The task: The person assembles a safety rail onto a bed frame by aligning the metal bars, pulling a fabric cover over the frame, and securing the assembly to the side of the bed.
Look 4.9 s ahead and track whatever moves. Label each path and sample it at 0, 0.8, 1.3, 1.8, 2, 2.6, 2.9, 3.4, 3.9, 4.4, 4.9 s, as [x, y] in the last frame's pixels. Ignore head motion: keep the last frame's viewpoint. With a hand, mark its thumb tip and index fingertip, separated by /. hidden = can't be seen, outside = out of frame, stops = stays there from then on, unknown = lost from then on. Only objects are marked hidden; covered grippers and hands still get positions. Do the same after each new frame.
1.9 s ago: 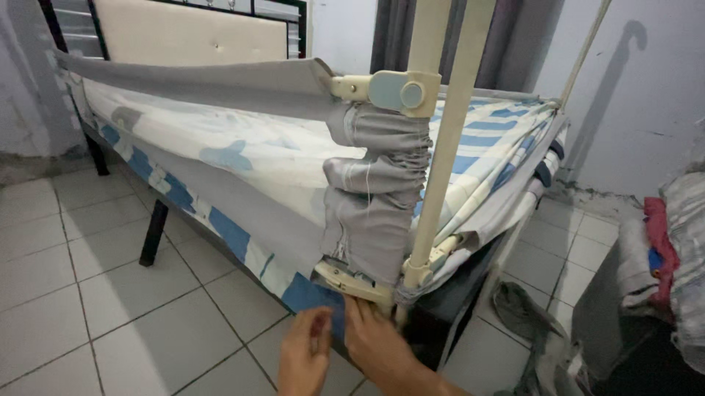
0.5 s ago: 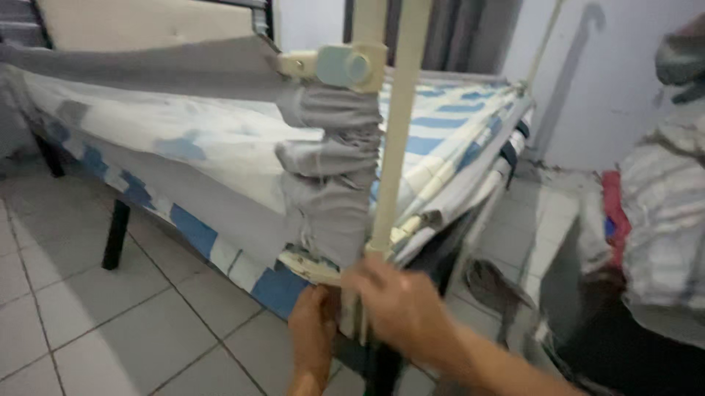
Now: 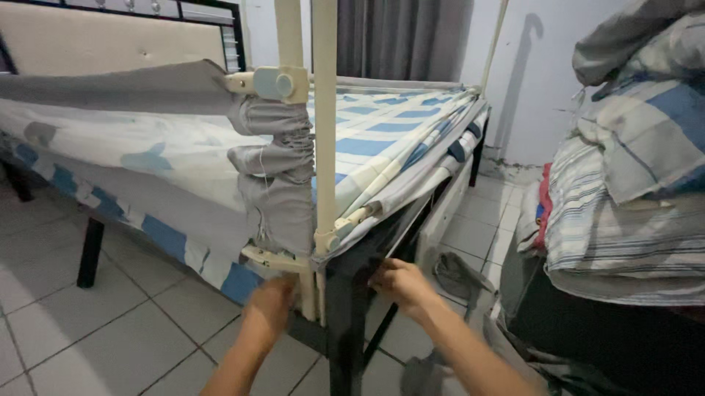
blue and white checked bed sheet: [363, 134] [355, 134] [356, 136] [372, 115] [371, 111] [362, 114] [360, 116] [355, 110] [346, 107] [360, 104] [375, 113]
left hand: [283, 295]/[293, 284] [284, 298]/[293, 273] [293, 312]/[293, 289] [376, 202]/[372, 206] [374, 205]/[375, 204] [387, 181]/[386, 180] [389, 176]/[386, 178] [402, 187]/[399, 183] [394, 175]/[390, 173] [370, 209]/[362, 203] [369, 206]/[360, 217]
right hand: [388, 271]/[376, 262] [367, 256]/[354, 252] [381, 271]/[379, 257] [401, 187]/[390, 178] [388, 196]/[379, 190] [400, 181]/[389, 165] [401, 182]/[393, 178] [406, 163]/[398, 149] [398, 175]/[392, 172] [390, 201]/[373, 195] [374, 201]/[371, 196]

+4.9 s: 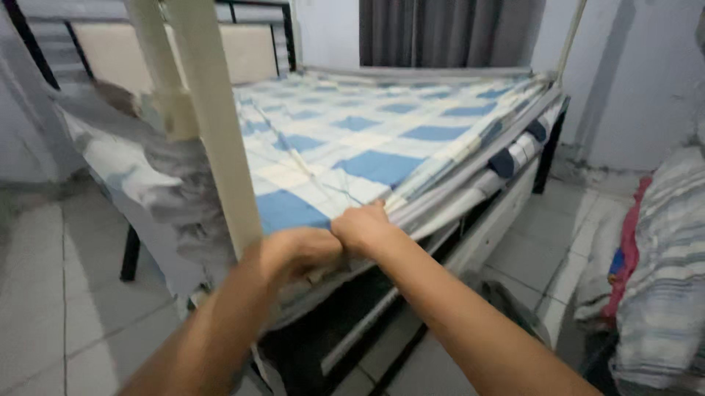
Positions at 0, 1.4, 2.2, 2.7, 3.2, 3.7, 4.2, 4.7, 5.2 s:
blue and white checked bed sheet: [358, 134] [347, 160] [355, 136] [363, 132] [361, 127] [363, 142] [374, 144] [356, 141] [362, 133]
left hand: [334, 261]/[323, 273] [331, 254]/[321, 265] [356, 249]/[345, 252] [357, 252]/[347, 251] [365, 256]/[352, 259] [370, 264]/[346, 259] [367, 247]/[353, 250] [374, 241]/[358, 248] [368, 252]/[357, 245]
right hand: [348, 249]/[348, 240] [390, 261]/[367, 248] [376, 251]/[356, 241] [351, 247]/[355, 229] [359, 241]/[351, 228] [365, 238]/[352, 227] [371, 244]/[355, 233] [366, 249]/[350, 237] [375, 255]/[357, 245]

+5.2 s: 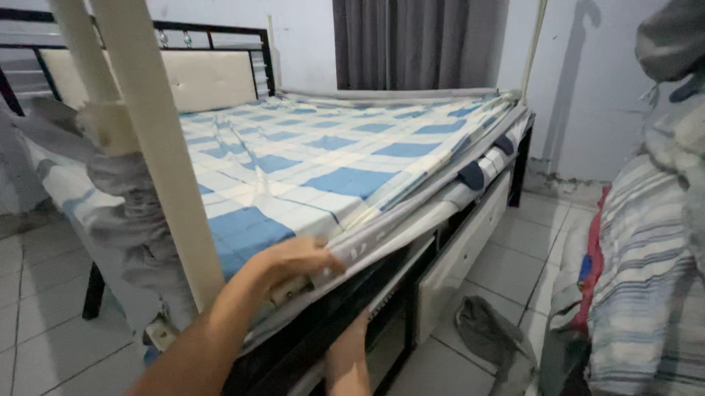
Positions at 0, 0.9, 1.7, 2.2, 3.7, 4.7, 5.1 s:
blue and white checked bed sheet: [331, 148] [320, 136] [317, 136] [312, 146] [312, 195] [330, 157] [332, 150]
left hand: [339, 271]/[330, 264] [333, 258]/[330, 242] [331, 272]/[320, 264] [334, 272]/[332, 261] [319, 320]/[335, 294] [349, 269]/[351, 267] [351, 242]/[334, 244]
right hand: [350, 274]/[332, 264] [358, 231]/[336, 219] [353, 254]/[335, 248] [352, 254]/[342, 249] [359, 271]/[354, 257] [372, 275]/[336, 273] [394, 285]/[363, 260]

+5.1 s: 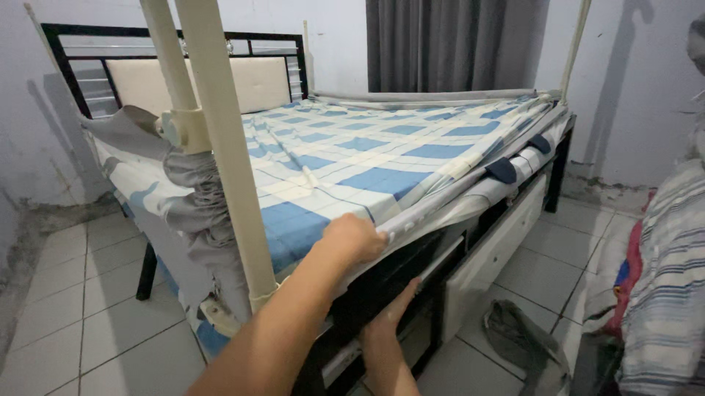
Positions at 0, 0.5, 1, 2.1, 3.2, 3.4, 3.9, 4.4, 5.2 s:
left hand: [380, 233]/[363, 235] [384, 223]/[365, 231] [391, 225]/[370, 230] [399, 243]/[369, 231] [395, 232]/[362, 230] [395, 236]/[362, 233] [386, 250]/[352, 248] [389, 245]/[357, 245] [402, 223]/[370, 220]
right hand: [420, 277]/[390, 253] [399, 267]/[379, 252] [384, 254]/[369, 240] [387, 267]/[374, 256] [385, 274]/[371, 264] [385, 273]/[372, 264] [385, 256]/[371, 243] [384, 255]/[373, 240] [379, 271]/[365, 258]

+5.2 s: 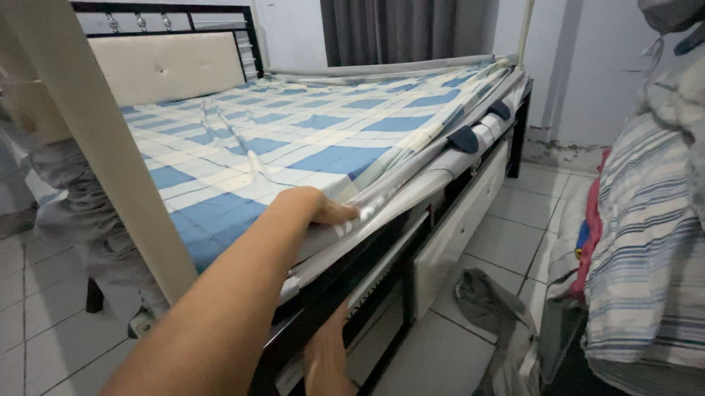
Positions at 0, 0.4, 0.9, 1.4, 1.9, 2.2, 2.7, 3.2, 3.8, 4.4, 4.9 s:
blue and white checked bed sheet: [314, 132] [326, 128] [326, 123] [327, 146] [329, 152] [328, 164] [323, 157] [328, 162] [324, 155] [332, 158] [333, 160]
left hand: [359, 212]/[326, 210] [361, 217]/[323, 219] [346, 237]/[319, 234] [351, 241]/[319, 240] [356, 236]/[326, 230] [355, 241]/[325, 232] [356, 240]/[317, 232] [339, 250]/[317, 240] [330, 245]/[319, 242] [320, 266]/[314, 240] [322, 264]/[312, 243]
right hand: [338, 266]/[324, 252] [349, 249]/[330, 231] [348, 249]/[327, 231] [344, 255]/[328, 242] [339, 265]/[331, 254] [357, 271]/[333, 267] [357, 264]/[335, 244] [349, 258]/[335, 248] [348, 266]/[334, 250] [353, 264]/[335, 253] [354, 263]/[333, 252]

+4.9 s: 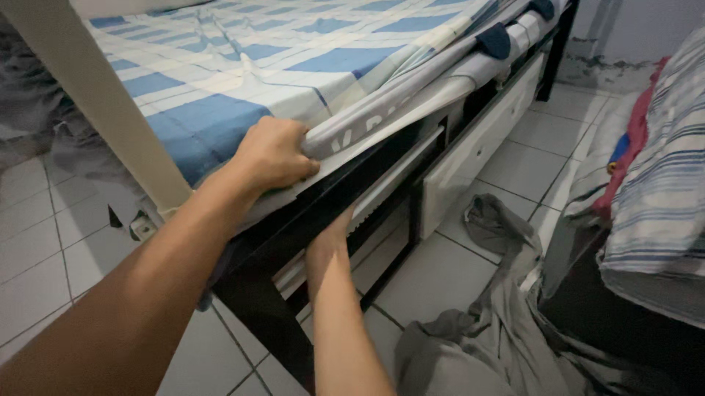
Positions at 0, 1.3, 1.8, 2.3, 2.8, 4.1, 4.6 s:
blue and white checked bed sheet: [325, 40] [315, 23] outside outside outside [186, 15] [230, 27]
left hand: [314, 168]/[303, 145] [332, 161]/[307, 152] [278, 116]/[278, 106] [278, 123]/[278, 118] [266, 153]/[260, 139] [157, 285]/[158, 266] [151, 272]/[155, 257]
right hand: [351, 171]/[329, 160] [328, 160]/[316, 142] [354, 167]/[325, 162] [313, 104]/[305, 91] [244, 119]/[219, 102] [151, 152]/[137, 145] [342, 238]/[332, 230]

